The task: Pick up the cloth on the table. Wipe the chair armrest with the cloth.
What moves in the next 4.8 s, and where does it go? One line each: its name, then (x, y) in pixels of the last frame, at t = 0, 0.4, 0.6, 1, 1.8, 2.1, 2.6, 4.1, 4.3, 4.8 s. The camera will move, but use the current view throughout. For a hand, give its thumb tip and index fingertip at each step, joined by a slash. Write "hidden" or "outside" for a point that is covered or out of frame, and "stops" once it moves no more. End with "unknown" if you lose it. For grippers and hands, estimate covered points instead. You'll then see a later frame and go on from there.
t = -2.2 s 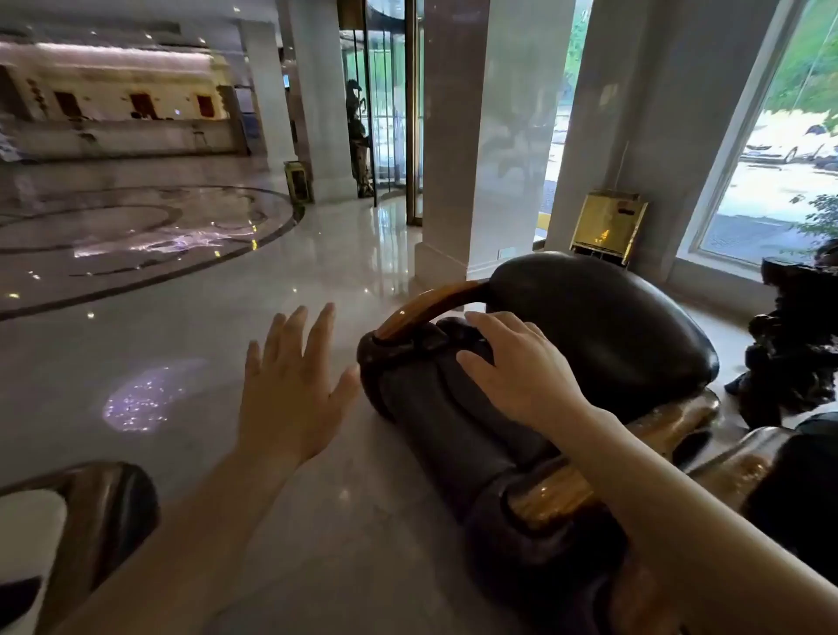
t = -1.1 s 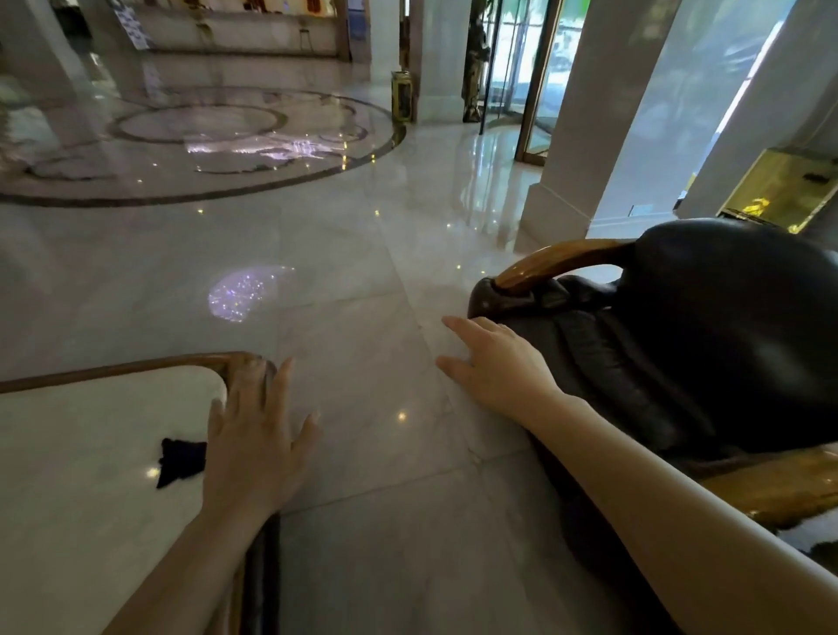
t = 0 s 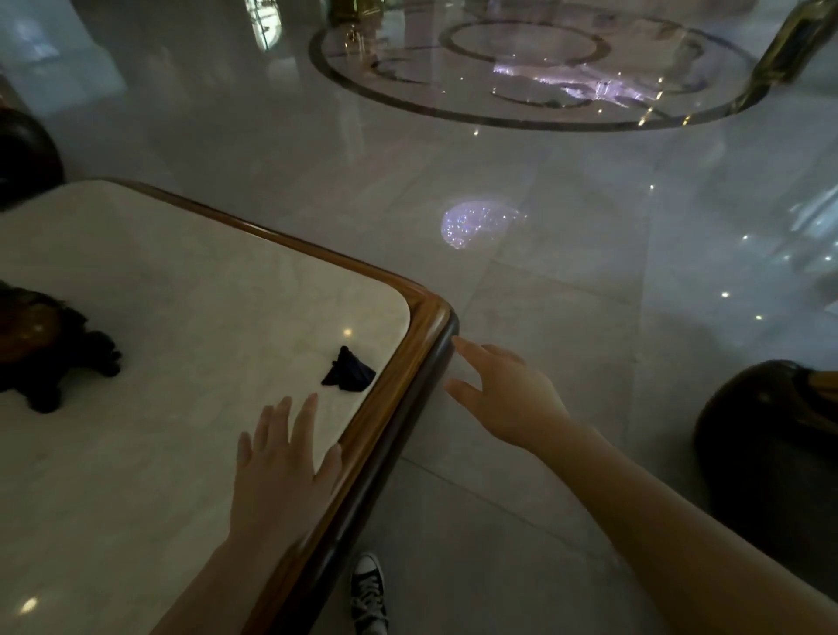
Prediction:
dark navy cloth: (350, 372) (350, 372) (350, 372) (350, 372) (342, 370) (353, 356) (379, 316) (587, 368) (649, 409) outside
left hand: (335, 442)/(309, 395) (301, 395)/(283, 364) (301, 398)/(284, 373) (318, 406)/(302, 389) (326, 410)/(306, 397) (319, 396)/(302, 387) (337, 351)/(321, 335) (511, 331)/(514, 300) (568, 353)/(574, 318) (803, 507)/(802, 455)
right hand: (444, 375)/(453, 328) (379, 340)/(389, 308) (366, 356)/(376, 332) (349, 380)/(351, 360) (339, 371)/(342, 362) (350, 356)/(350, 347) (375, 314)/(375, 302) (580, 357)/(595, 342) (642, 396)/(663, 384) outside

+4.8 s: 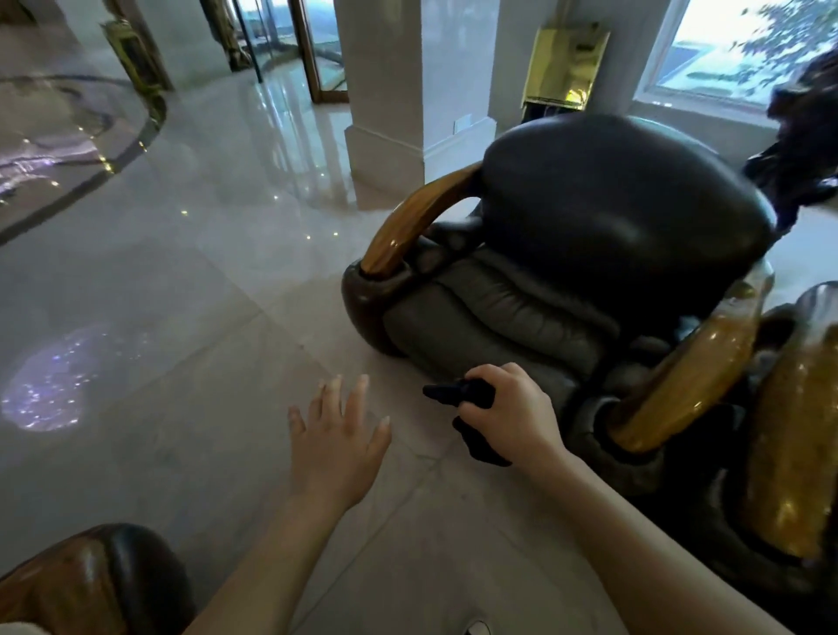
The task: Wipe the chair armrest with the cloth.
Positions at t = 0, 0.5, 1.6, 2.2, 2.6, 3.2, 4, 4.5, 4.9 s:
dark navy cloth: (473, 399) (613, 387) (779, 380) outside outside outside (834, 354) stops
left hand: (384, 416)/(360, 377) (520, 378)/(503, 337) (698, 338)/(694, 305) (782, 336)/(772, 304) (774, 318)/(767, 295) (757, 359)/(758, 337) (737, 367)/(742, 345) stops
right hand: (460, 402)/(464, 374) (596, 391)/(607, 368) (761, 383)/(780, 371) outside outside (833, 379)/outside (825, 365)/outside (816, 361)/(828, 351) (824, 360)/outside

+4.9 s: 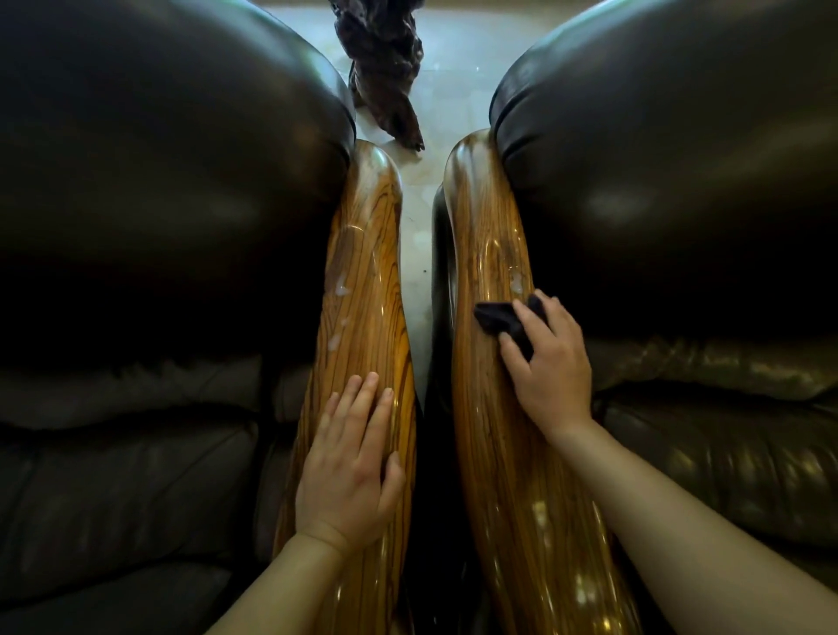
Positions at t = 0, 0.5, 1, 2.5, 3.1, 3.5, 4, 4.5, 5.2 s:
dark navy cloth: (505, 321) (517, 302) (512, 313) (509, 316) (499, 297) (483, 216) (524, 427) (490, 302) (420, 306)
left hand: (397, 454)/(389, 391) (397, 452)/(389, 389) (396, 454)/(388, 391) (396, 458)/(390, 392) (395, 459)/(390, 392) (397, 459)/(390, 394) (397, 456)/(389, 391) (396, 454)/(388, 390) (385, 462)/(369, 407)
right hand: (506, 336)/(518, 303) (520, 317)/(528, 288) (520, 328)/(518, 302) (463, 355)/(455, 328) (451, 347)/(444, 326) (473, 224)/(477, 205) (480, 485)/(461, 460) (472, 326)/(472, 296) (436, 310)/(426, 292)

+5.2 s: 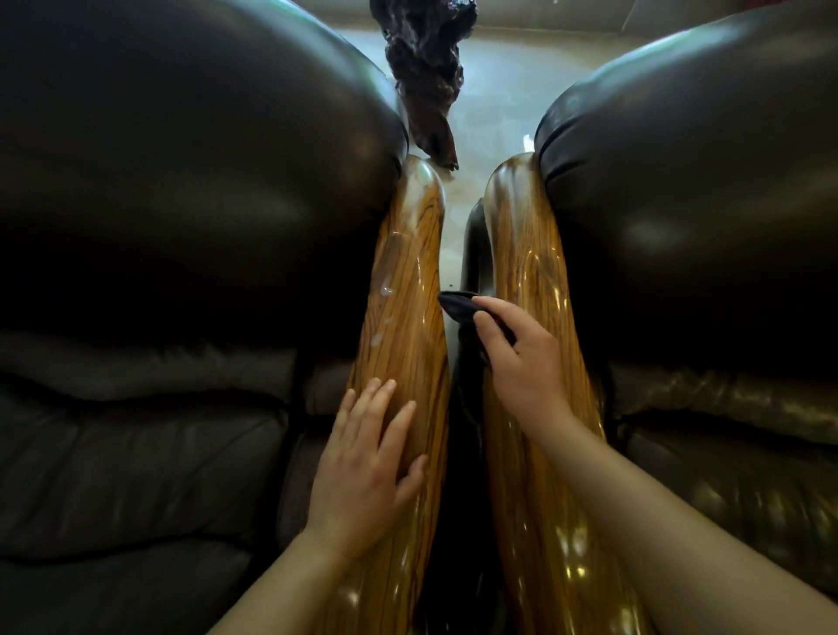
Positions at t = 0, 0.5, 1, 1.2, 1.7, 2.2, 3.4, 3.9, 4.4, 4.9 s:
dark navy cloth: (467, 309) (390, 375) (387, 400) (406, 312) (385, 323) (388, 321) (425, 269) (393, 242) (384, 268) (407, 236)
left hand: (418, 457)/(406, 403) (384, 470)/(370, 411) (384, 475)/(376, 427) (390, 479)/(385, 422) (385, 475)/(387, 421) stops
right hand: (483, 314)/(473, 297) (389, 401)/(384, 381) (398, 422)/(397, 396) (398, 327)/(416, 301) (382, 326)/(386, 319) (393, 338)/(398, 319) (415, 281)/(433, 261) (384, 261)/(392, 237) (371, 293)/(365, 275) (407, 192)/(404, 184)

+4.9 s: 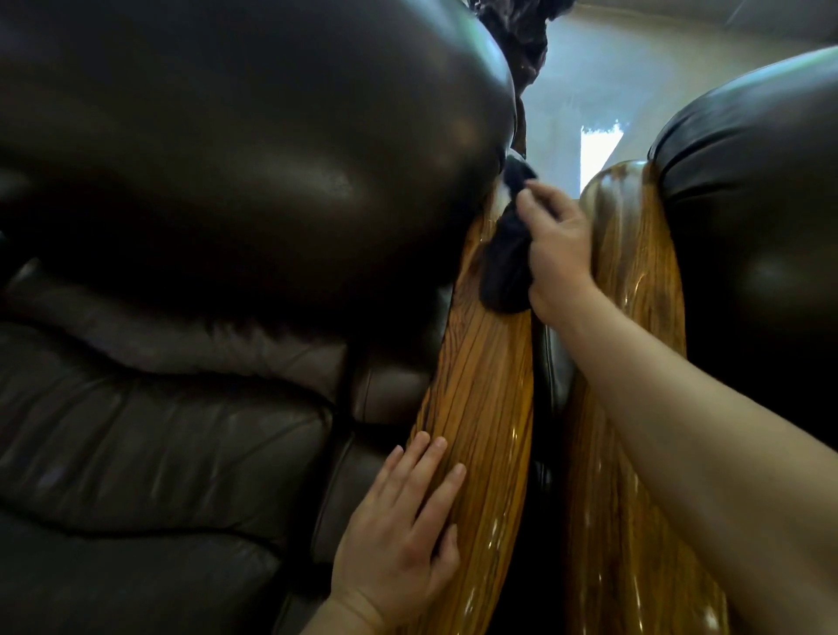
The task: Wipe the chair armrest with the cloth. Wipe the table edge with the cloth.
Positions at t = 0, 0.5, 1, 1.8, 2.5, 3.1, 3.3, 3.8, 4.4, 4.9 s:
dark navy cloth: (507, 249) (445, 337) (451, 345) (451, 428) outside outside hidden hidden hidden hidden
left hand: (453, 524)/(461, 463) (451, 525)/(461, 465) (449, 519)/(451, 466) outside/(410, 609) outside outside unknown
right hand: (518, 198)/(514, 188) (453, 356)/(444, 331) (438, 374)/(441, 339) (453, 456)/(455, 418) outside outside unknown

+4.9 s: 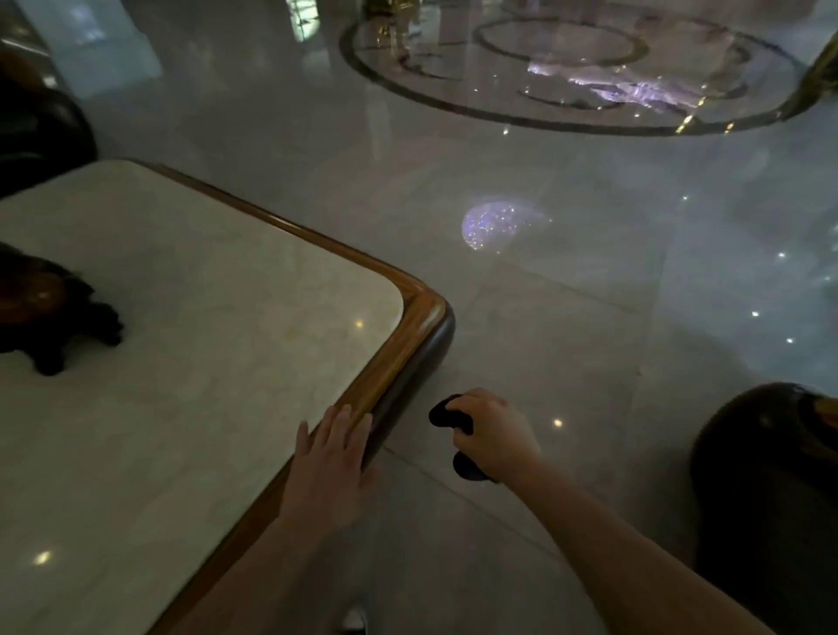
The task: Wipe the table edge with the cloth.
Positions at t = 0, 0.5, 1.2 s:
dark navy cloth: (456, 424) (338, 380) (303, 366)
left hand: (377, 456)/(364, 409) (274, 411)/(269, 392) (279, 408)/(266, 403)
right hand: (459, 426)/(445, 403) (341, 379)/(331, 369) (303, 372)/(299, 362)

